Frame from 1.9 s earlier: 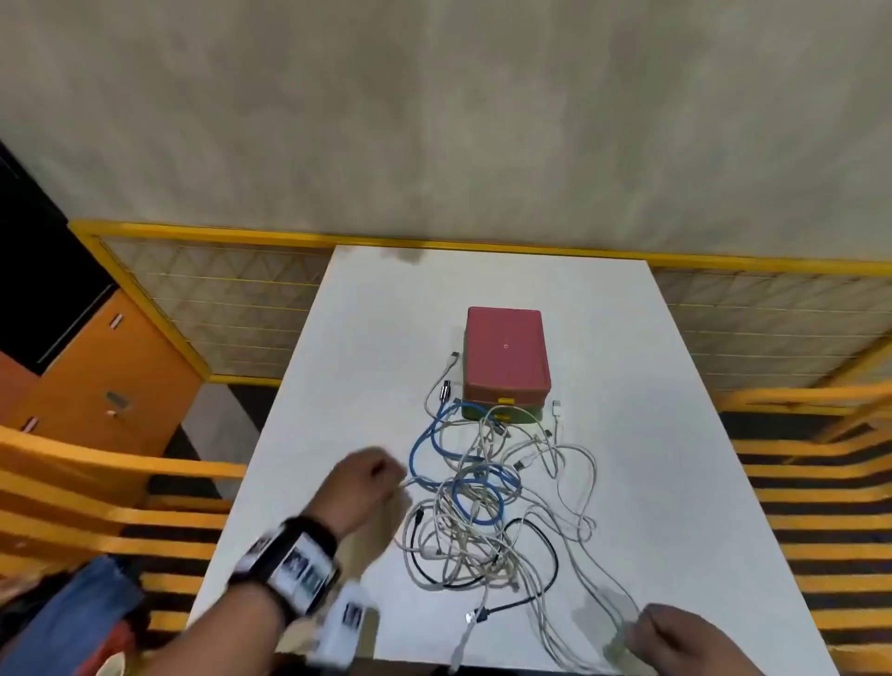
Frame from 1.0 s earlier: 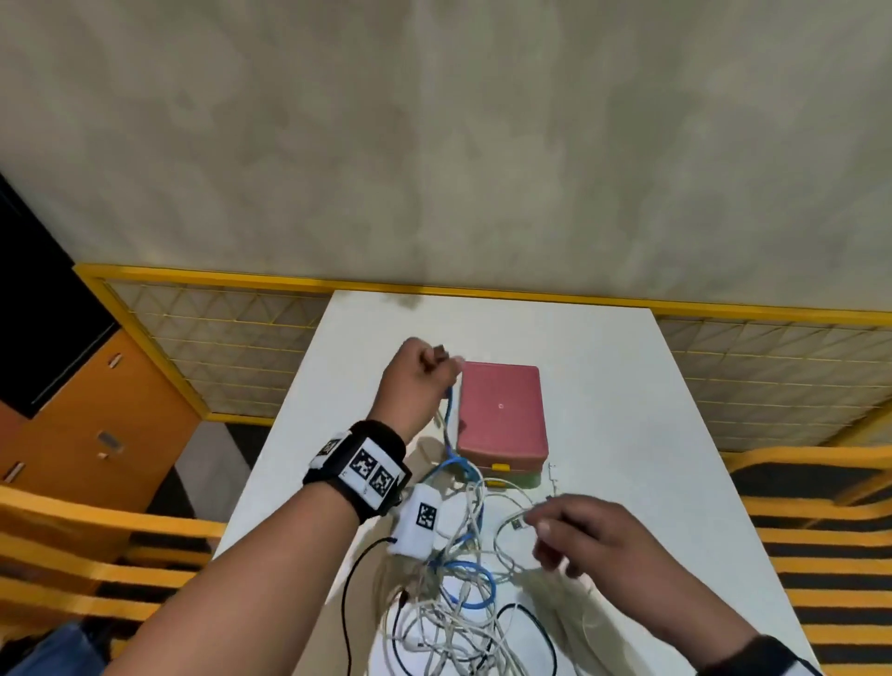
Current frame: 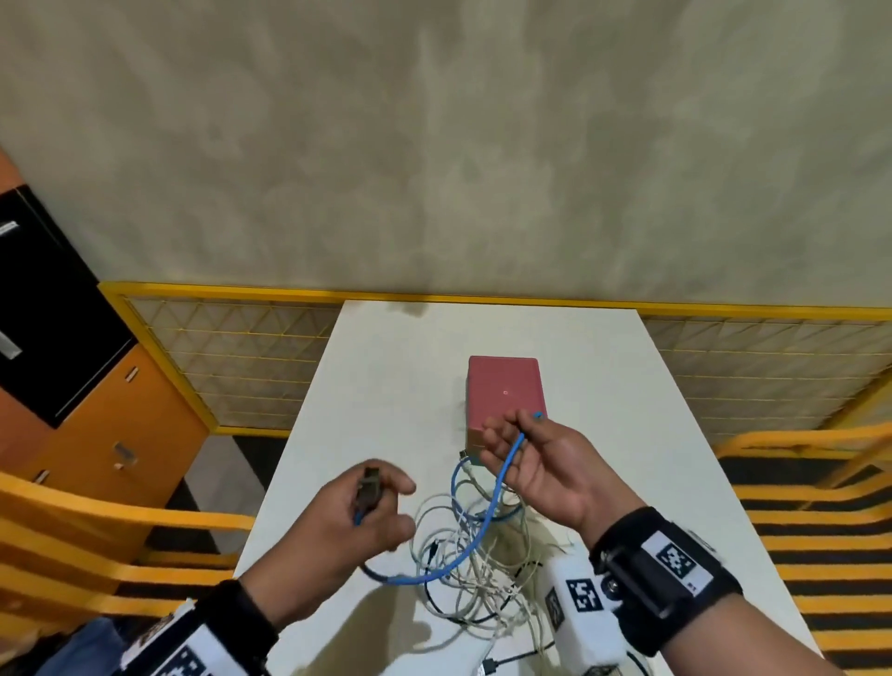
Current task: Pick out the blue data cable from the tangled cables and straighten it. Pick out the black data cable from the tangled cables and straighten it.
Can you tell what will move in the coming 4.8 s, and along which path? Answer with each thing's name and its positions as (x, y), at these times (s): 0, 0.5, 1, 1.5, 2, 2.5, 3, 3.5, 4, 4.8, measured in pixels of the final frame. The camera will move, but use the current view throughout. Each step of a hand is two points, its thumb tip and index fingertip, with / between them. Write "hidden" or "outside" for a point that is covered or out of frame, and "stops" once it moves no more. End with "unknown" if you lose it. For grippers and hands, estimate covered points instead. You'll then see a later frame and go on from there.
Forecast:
blue data cable: (474, 541) (482, 553) (515, 574) (498, 594) (505, 651) (499, 658) outside (463, 603) (489, 590) (473, 591)
black data cable: (453, 616) (453, 616) (453, 616) (453, 616) (453, 616) (453, 616) (521, 597) (458, 604) (524, 531) (502, 502)
left hand: (411, 522)/(411, 498) (522, 459)/(524, 466) (454, 592)/(431, 604) (514, 567)/(485, 584) (489, 591)/(461, 604) (509, 606)/(498, 618) (458, 544)/(464, 597) (431, 430)/(504, 463) (493, 415)/(532, 433) (467, 388)/(513, 401)
right hand: (514, 415)/(504, 421) (508, 411)/(480, 424) (509, 433)/(485, 434) (504, 445)/(489, 457) (511, 461)/(490, 465) (506, 453)/(503, 453) (516, 635)/(505, 633) (520, 623)/(522, 632) (498, 454)/(493, 456) (503, 471)/(499, 510)

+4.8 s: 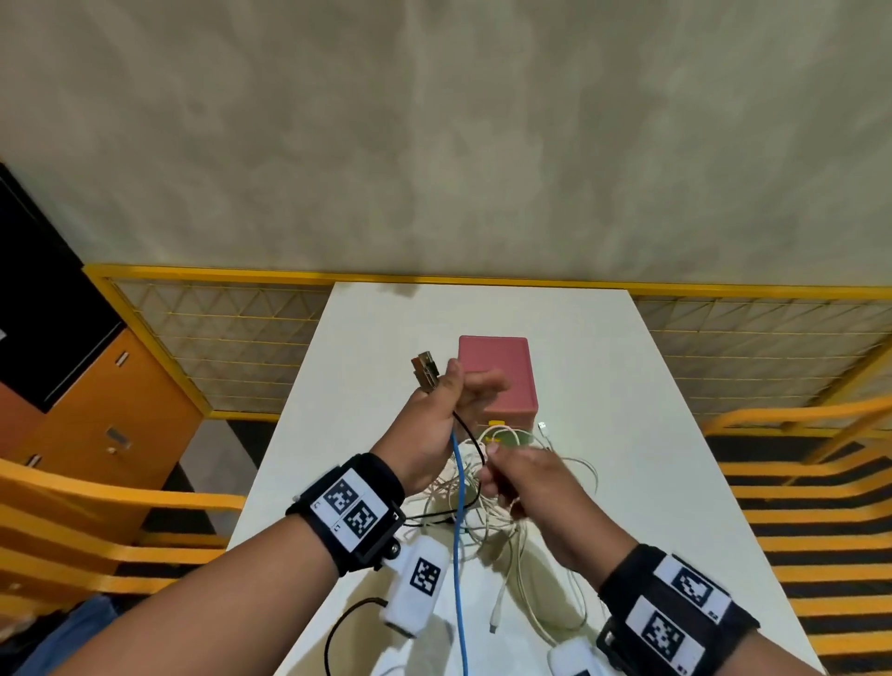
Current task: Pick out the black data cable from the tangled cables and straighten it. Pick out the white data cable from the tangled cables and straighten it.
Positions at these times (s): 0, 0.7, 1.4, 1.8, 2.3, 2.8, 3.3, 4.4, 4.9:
blue data cable: (457, 557) (368, 654) (464, 611) (482, 545) (500, 493) (516, 498) (496, 510) (465, 443) (385, 614)
black data cable: (479, 467) (485, 573) (486, 609) (487, 545) (499, 478) (518, 485) (489, 534) (469, 420) (370, 576)
white data cable: hidden hidden hidden (559, 442) (545, 420) (597, 351) (533, 382) (459, 495) (518, 482)
left hand: (451, 362)/(499, 375) (458, 571)/(447, 639) (489, 652)/(493, 647) (522, 436)/(540, 468) (516, 383)/(536, 394) (564, 333)/(568, 349) (498, 320)/(524, 337) (511, 462)/(496, 462) (469, 496)/(437, 492)
right hand: (488, 444)/(483, 481) (510, 442)/(491, 446) (525, 441)/(506, 464) (570, 436)/(567, 440) (541, 421)/(546, 422) (550, 319)/(570, 310) (533, 363)/(509, 396) (480, 420)/(458, 428) (513, 431)/(502, 431)

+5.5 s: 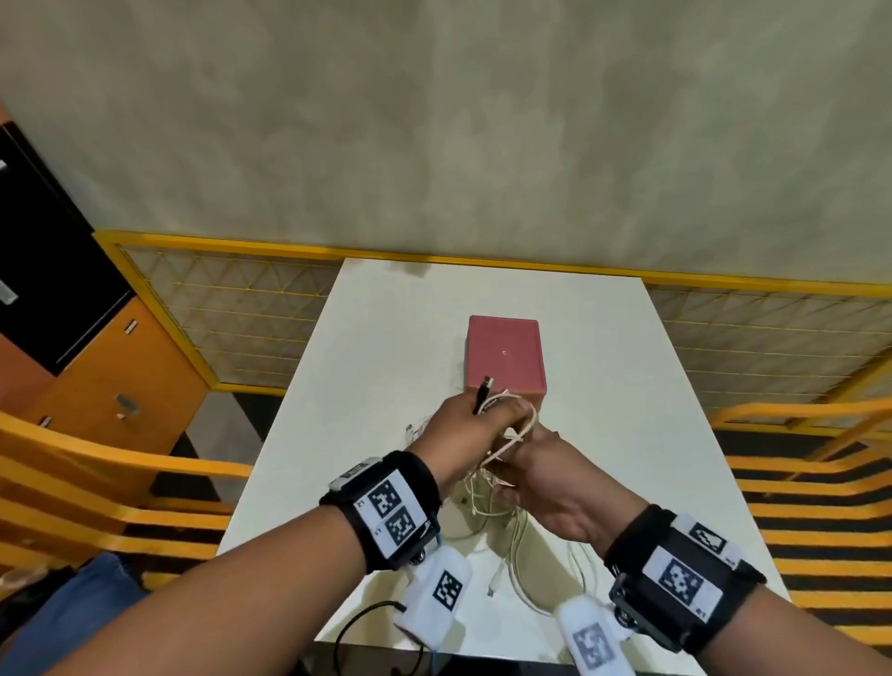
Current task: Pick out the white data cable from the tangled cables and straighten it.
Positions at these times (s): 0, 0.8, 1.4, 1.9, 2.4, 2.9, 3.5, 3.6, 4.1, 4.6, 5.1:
blue data cable: (391, 603) (390, 634) (458, 469) (366, 607) (411, 553) (441, 478) (463, 442) (468, 443) (455, 460) (429, 564) (391, 571)
black data cable: (482, 394) (414, 628) (466, 444) (363, 607) (401, 547) (434, 478) (464, 419) (468, 419) (452, 447) (416, 561) (375, 549)
white data cable: (513, 425) (469, 519) (468, 557) (468, 536) (489, 514) (521, 403) (517, 433) (516, 444) (485, 508) (467, 547) hidden
white data cable: hidden hidden (542, 436) (542, 436) (542, 436) (542, 432) (529, 356) (509, 349) (490, 416) (493, 421) (465, 468)
left hand: (523, 406)/(526, 423) (429, 623)/(401, 638) (496, 481)/(484, 478) (441, 526)/(432, 524) (419, 385)/(446, 423) (464, 351)/(494, 358) (512, 314)/(534, 309) (513, 306)/(544, 307) (495, 318)/(511, 346) (465, 412)/(462, 462) (456, 426)/(452, 442)
right hand: (491, 444)/(474, 415) (490, 438)/(482, 437) (479, 441)/(458, 447) (504, 554)/(495, 553) (559, 580)/(555, 596) (571, 442)/(555, 433) (557, 321)/(544, 309) (539, 307)/(529, 294) (532, 322)/(535, 324) (495, 378)/(491, 397) (484, 416)/(457, 415)

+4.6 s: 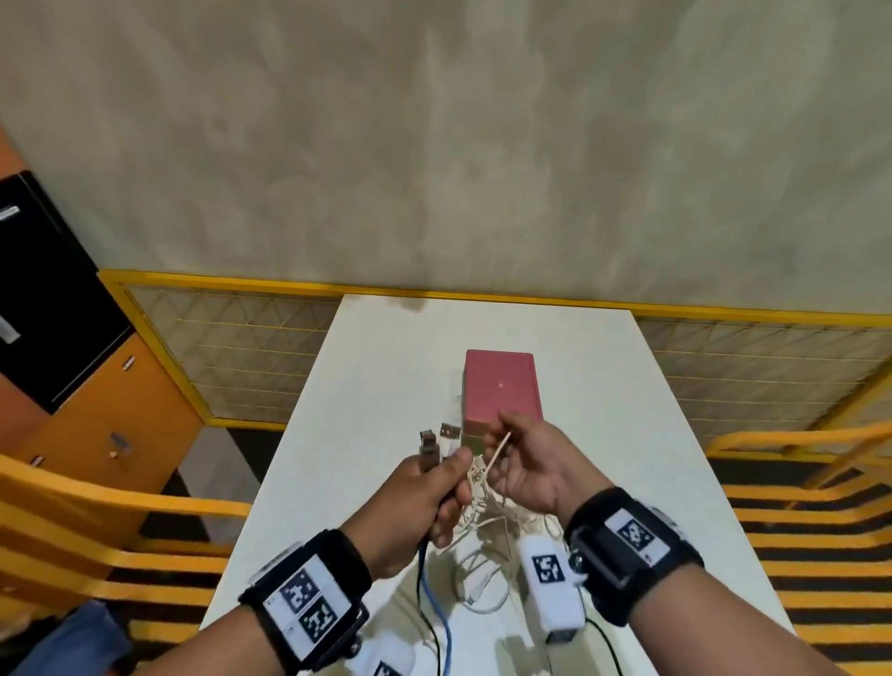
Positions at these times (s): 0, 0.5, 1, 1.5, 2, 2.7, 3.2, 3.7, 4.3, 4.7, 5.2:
blue data cable: (433, 602) (396, 610) outside (411, 590) (401, 617) (368, 598) (385, 550) (429, 527) (467, 512) (450, 521) (404, 657)
black data cable: (421, 599) (380, 588) outside (400, 584) (421, 592) (362, 614) (375, 565) (419, 542) (457, 520) (442, 531) outside
white data cable: (477, 578) hidden hidden hidden hidden (399, 635) (408, 597) hidden hidden hidden hidden
white data cable: (493, 457) (468, 503) (493, 540) (460, 533) (481, 559) (427, 670) (415, 633) (463, 630) hidden hidden hidden
white data cable: hidden hidden hidden hidden hidden (506, 509) (519, 476) (485, 457) (491, 469) (473, 483) (547, 542)
left hand: (466, 447)/(464, 497) (458, 462)/(454, 478) (463, 614)/(456, 604) (486, 488)/(478, 483) (435, 672)/(435, 672) (399, 449)/(416, 461) (374, 410)/(410, 440) (434, 411)/(458, 414) (490, 390)/(511, 395) (458, 393)/(484, 413) (457, 586)/(452, 622)
right hand: (494, 413)/(490, 432) (483, 451)/(457, 450) (513, 444)/(502, 449) (476, 467)/(453, 468) (499, 463)/(487, 461) outside (488, 505)/(485, 513) (494, 482)/(492, 494) (483, 430)/(479, 433) (493, 453)/(468, 473) (553, 427)/(539, 429)

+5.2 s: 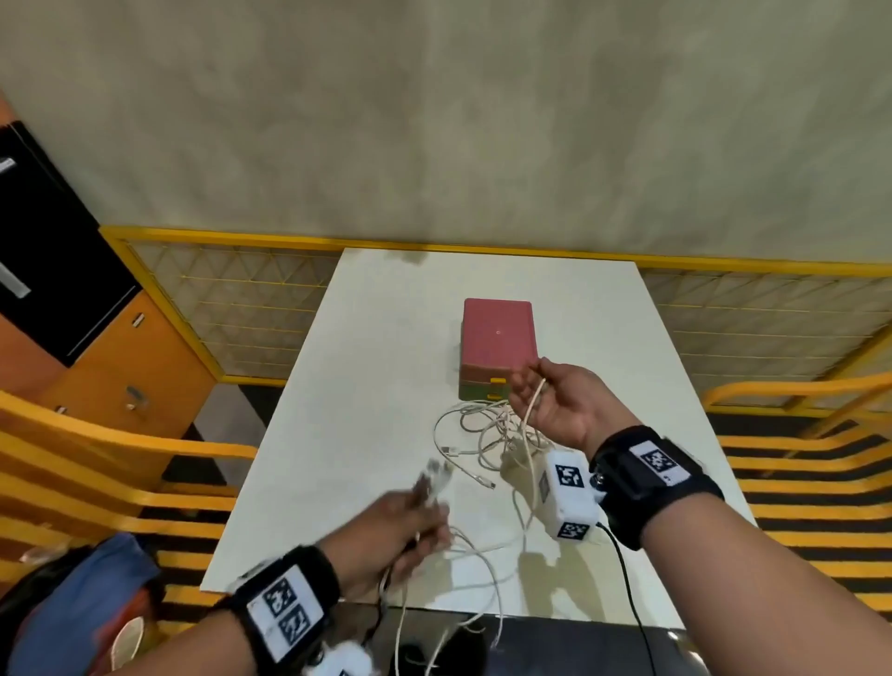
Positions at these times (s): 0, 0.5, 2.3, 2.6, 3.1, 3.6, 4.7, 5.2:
blue data cable: (397, 565) (483, 438) (411, 535) (419, 494) (424, 459) (451, 457) (437, 566) (429, 478)
black data cable: (379, 606) (450, 538) (406, 543) (414, 501) (418, 476) (445, 474) (440, 533) (415, 533)
white data cable: (528, 460) (515, 491) (510, 562) (477, 530) (467, 449) hidden hidden hidden
white data cable: hidden hidden (516, 436) (516, 436) (494, 383) (497, 329) (533, 428) (550, 462)
left hand: (447, 506)/(441, 536) (527, 453)/(516, 441) (428, 380)/(450, 409) (434, 372)/(462, 397) (436, 357)/(464, 366) (476, 357)/(490, 356) (474, 442)/(455, 478) (480, 511)/(448, 544)
right hand: (545, 366)/(530, 367) (533, 390)/(504, 397) (554, 650)/(545, 670) (472, 455)/(465, 458) (454, 445)/(460, 452) (488, 357)/(497, 349) (503, 369)/(492, 374) (526, 397)/(516, 396)

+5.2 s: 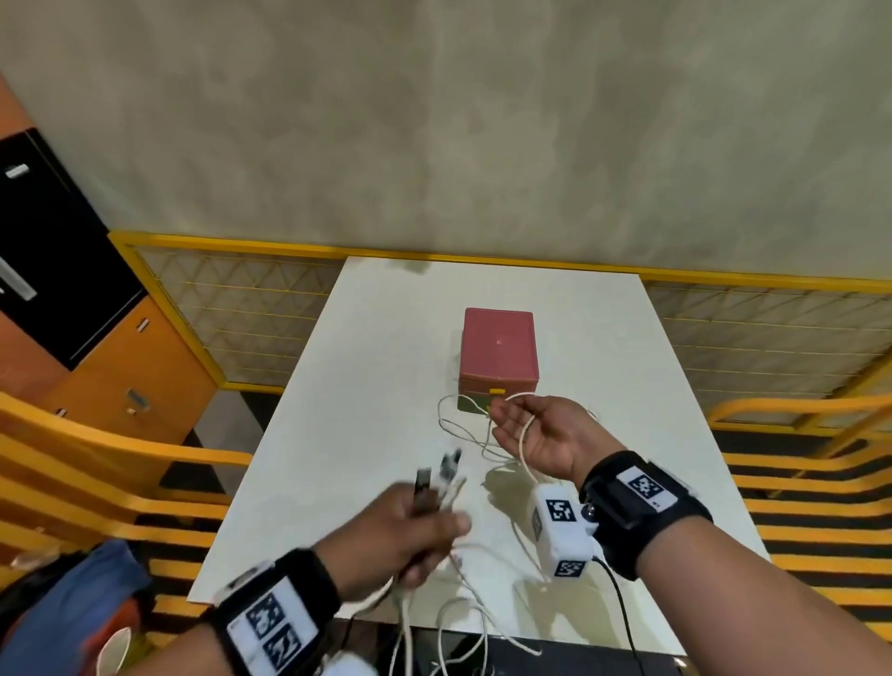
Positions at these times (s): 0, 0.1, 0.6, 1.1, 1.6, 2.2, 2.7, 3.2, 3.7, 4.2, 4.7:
blue data cable: (421, 488) (428, 558) (423, 589) (407, 556) (376, 485) (431, 550) (366, 599) (384, 562) (400, 528) (415, 496) (429, 478)
black data cable: (405, 545) (399, 545) (402, 589) (393, 549) (371, 508) (424, 546) (355, 596) (373, 563) (390, 532) (406, 503) (419, 496)
white data cable: (527, 467) (509, 464) (531, 440) (512, 411) (491, 376) (554, 500) (565, 514) (540, 425) (517, 342) (496, 266) (485, 318)
white data cable: (549, 431) (549, 431) (549, 431) (549, 431) (549, 431) (549, 431) (549, 431) (549, 431) (549, 431) (524, 392) (547, 388)
left hand: (472, 523)/(438, 557) (499, 438)/(487, 455) (484, 491)/(472, 484) (478, 429)/(450, 424) (408, 339)/(371, 343) (516, 466)/(520, 447) (448, 531)/(432, 531) unknown
right hand: (525, 407)/(514, 406) (511, 411)/(494, 410) (521, 384)/(506, 387) (521, 387)/(510, 392) (550, 390)/(536, 397) (515, 398)/(496, 400) (554, 381)/(547, 380) unknown

